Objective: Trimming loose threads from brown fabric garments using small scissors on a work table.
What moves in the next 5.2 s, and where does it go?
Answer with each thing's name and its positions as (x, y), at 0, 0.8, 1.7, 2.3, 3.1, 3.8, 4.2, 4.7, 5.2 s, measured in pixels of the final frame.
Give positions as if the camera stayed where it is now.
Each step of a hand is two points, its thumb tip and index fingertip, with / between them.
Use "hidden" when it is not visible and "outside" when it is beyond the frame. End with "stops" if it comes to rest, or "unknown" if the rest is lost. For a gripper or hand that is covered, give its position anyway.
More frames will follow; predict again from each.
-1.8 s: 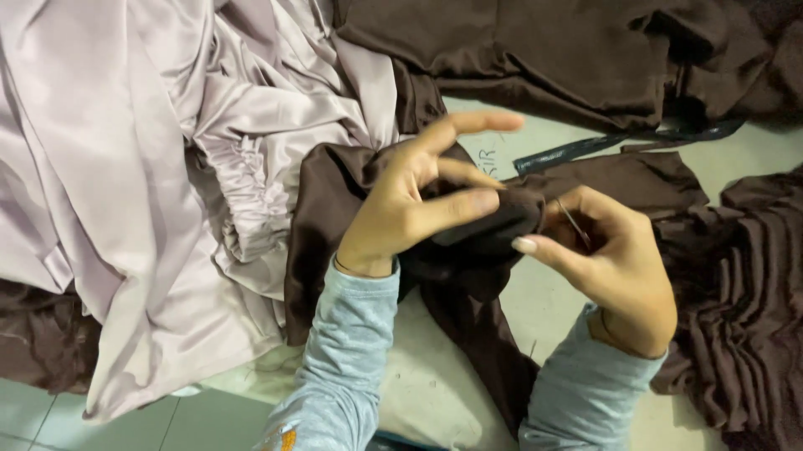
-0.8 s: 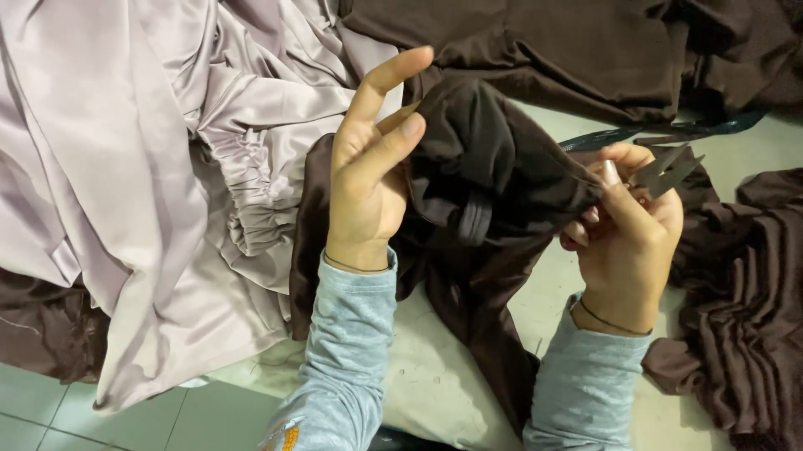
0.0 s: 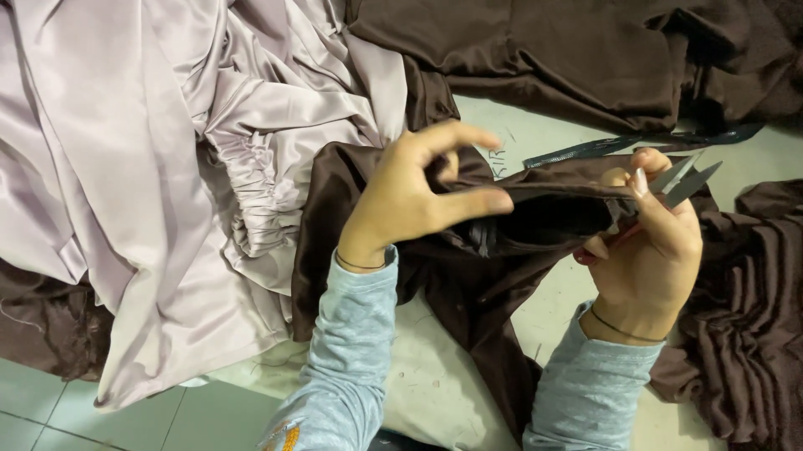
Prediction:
small red-handled thread snips: (659, 198) (625, 193) (577, 222) (614, 197) (592, 185) (576, 206) (607, 190) (616, 190) (616, 186)
left hand: (505, 200)/(500, 149) (496, 153)/(468, 155) (498, 147)/(472, 155) (502, 148)/(477, 155) (507, 159)/(476, 170) (481, 132)/(454, 155) (481, 133)/(446, 145) (489, 135)/(458, 145) (477, 123)/(453, 132)
right hand: (637, 178)/(635, 166) (616, 166)/(613, 123) (518, 187)/(539, 179) (624, 182)/(621, 124) (583, 179)/(600, 167) (544, 205)/(548, 204) (569, 175)/(578, 183) (581, 174)/(587, 181) (566, 167)/(569, 171)

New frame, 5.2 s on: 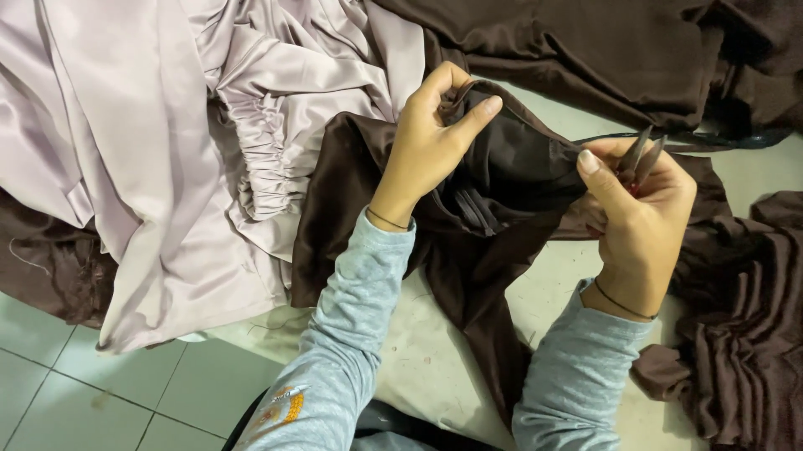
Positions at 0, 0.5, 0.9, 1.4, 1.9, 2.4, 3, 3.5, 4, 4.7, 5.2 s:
dark brown satin garment: (458, 223) (472, 216) (488, 222) (487, 212) (489, 218) (466, 226) (469, 230) (457, 220) (447, 218) (454, 226) (450, 231)
small red-handled thread snips: (634, 175) (660, 153) (684, 170) (669, 171) (705, 173) (690, 159) (685, 202) (571, 197) (612, 160) (629, 156) (628, 177)
left hand: (497, 100)/(471, 108) (499, 86)/(466, 47) (520, 207)/(527, 165) (554, 151)/(575, 134) (538, 167)/(542, 164) (528, 172)/(522, 177) (534, 141)/(520, 146) (527, 103)/(540, 102) (518, 97)/(494, 158) (533, 122)/(518, 161) (542, 138)/(513, 176)
right hand: (584, 153)/(587, 157) (620, 126)/(625, 138) (671, 126)/(679, 153) (665, 130)/(666, 155) (688, 132)/(693, 151) (654, 124)/(649, 133) (659, 200)/(663, 202) (552, 190)/(545, 166) (591, 139)/(577, 153) (631, 127)/(579, 126) (586, 145)/(580, 143)

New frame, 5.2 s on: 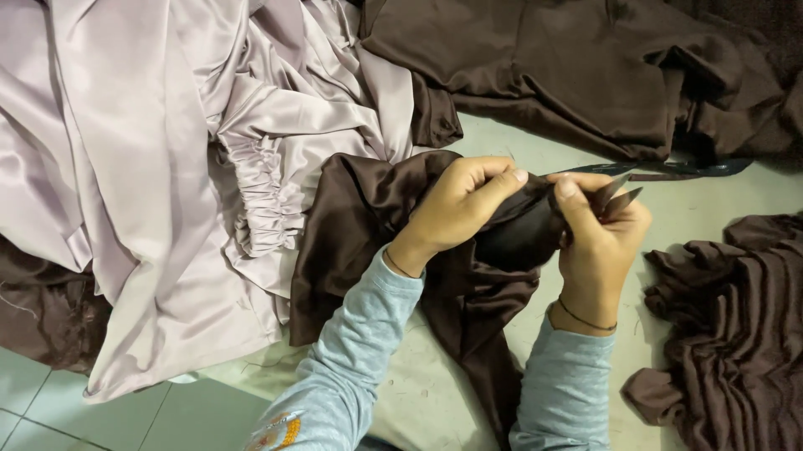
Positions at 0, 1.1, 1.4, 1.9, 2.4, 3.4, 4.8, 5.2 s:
small red-handled thread snips: (602, 207) (564, 204) (566, 200) (578, 206) (567, 213) (585, 221) (587, 225) (572, 214)
left hand: (521, 173)/(496, 209) (521, 175)/(524, 166) (524, 184)/(530, 174) (520, 181)/(531, 169) (524, 187)/(533, 173) (532, 201)/(544, 196) (539, 195)/(551, 201) (539, 193)/(550, 200)
right hand: (562, 178)/(557, 175) (541, 194)/(568, 182) (540, 194)/(569, 181) (558, 192)/(573, 187) (541, 204)/(561, 191) (547, 195)/(558, 190) (558, 204)/(563, 191) (555, 203)/(572, 182)

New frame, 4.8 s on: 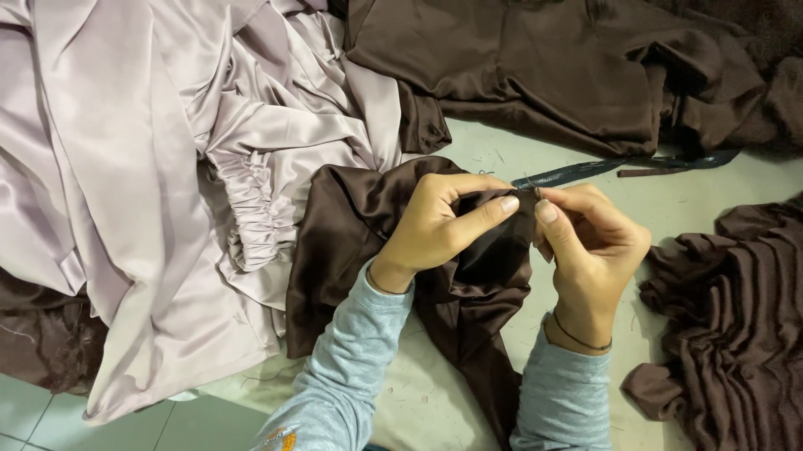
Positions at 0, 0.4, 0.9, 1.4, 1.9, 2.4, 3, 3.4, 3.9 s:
small red-handled thread snips: (571, 223) (555, 213) (554, 215) (556, 215) (562, 216) (558, 214) (572, 211) (581, 219) (579, 230)
left hand: (519, 197)/(531, 202) (519, 195)/(529, 201) (517, 196)/(530, 200) (516, 201)/(524, 198) (509, 193)/(521, 181) (507, 189)/(519, 175) (517, 195)/(524, 182) (505, 188)/(519, 191) (508, 177)/(512, 173)
right hand: (542, 204)/(546, 191) (538, 204)/(553, 181) (533, 201)/(548, 187) (534, 199)/(551, 191) (538, 202)/(558, 190) (536, 198)/(554, 190) (545, 192)/(547, 196) (581, 175)/(569, 179) (564, 207)/(568, 164)

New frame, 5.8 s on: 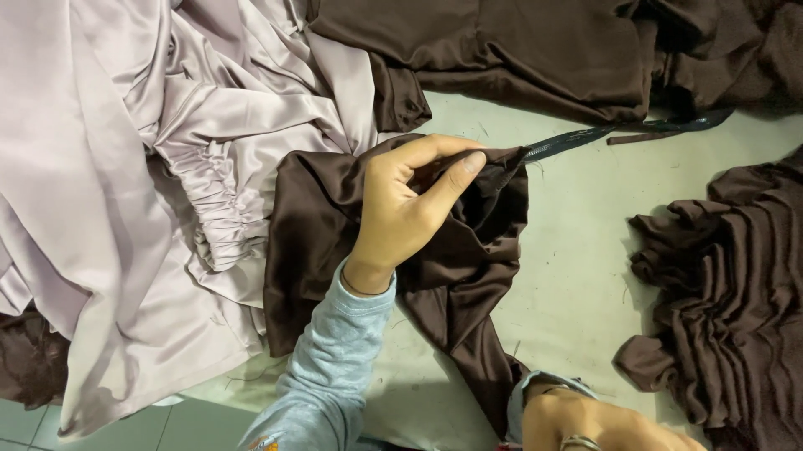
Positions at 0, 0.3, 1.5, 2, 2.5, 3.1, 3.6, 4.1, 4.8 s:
dark brown satin garment: (420, 259) (419, 261) (407, 247) (409, 254) (413, 249) (417, 253) (405, 248) stops
small red-handled thread snips: hidden hidden (512, 198) (561, 173) (505, 213) (527, 202) (622, 278) (532, 374) (490, 368)
left hand: (479, 157)/(483, 152) (474, 155)/(480, 151) (425, 136)/(444, 139) (445, 190)/(449, 162) (410, 135)/(419, 141) (426, 153)/(438, 154) (372, 318)/(349, 280) (472, 423)/(458, 368) (403, 281)/(406, 268)

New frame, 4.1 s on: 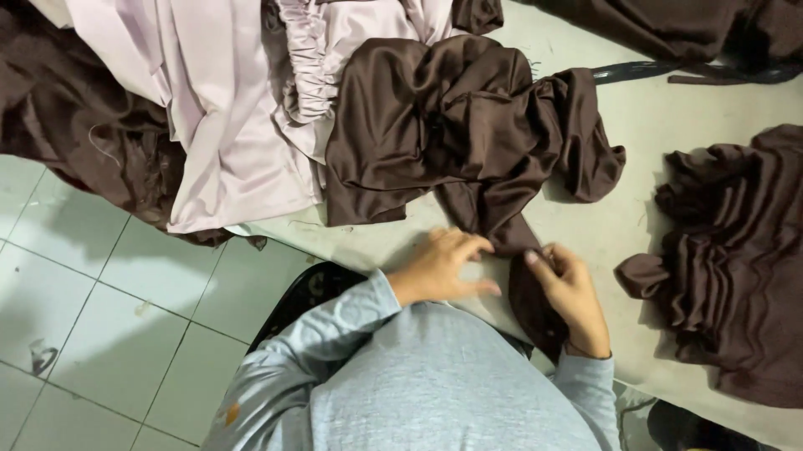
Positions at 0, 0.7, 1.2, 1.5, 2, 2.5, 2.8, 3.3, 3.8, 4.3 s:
dark brown satin garment: (464, 140) (466, 137) (455, 142) (462, 135) (480, 119) (466, 100) (469, 95) (474, 86) (476, 97) (478, 91)
small red-handled thread snips: (550, 261) (518, 242) (542, 222) (605, 190) (655, 86) (625, 84) (607, 77) (601, 78) (605, 89) (608, 90)
left hand: (493, 284)/(489, 241) (457, 163)/(458, 158) (497, 248)/(464, 188) (503, 201)/(510, 153) (551, 48)/(557, 41) (567, 56)/(579, 52) (558, 30)/(573, 21) (568, 53)/(584, 42) (571, 65)/(583, 58) (571, 61)/(585, 55)
right hand: (530, 255)/(536, 265) (500, 224)/(505, 208) (511, 206)/(507, 205) (566, 176)/(554, 181) (614, 64)/(633, 25) (588, 63)/(586, 64) (637, 38)/(606, 14) (566, 87)/(587, 62) (570, 79)/(584, 71) (572, 87)/(586, 73)

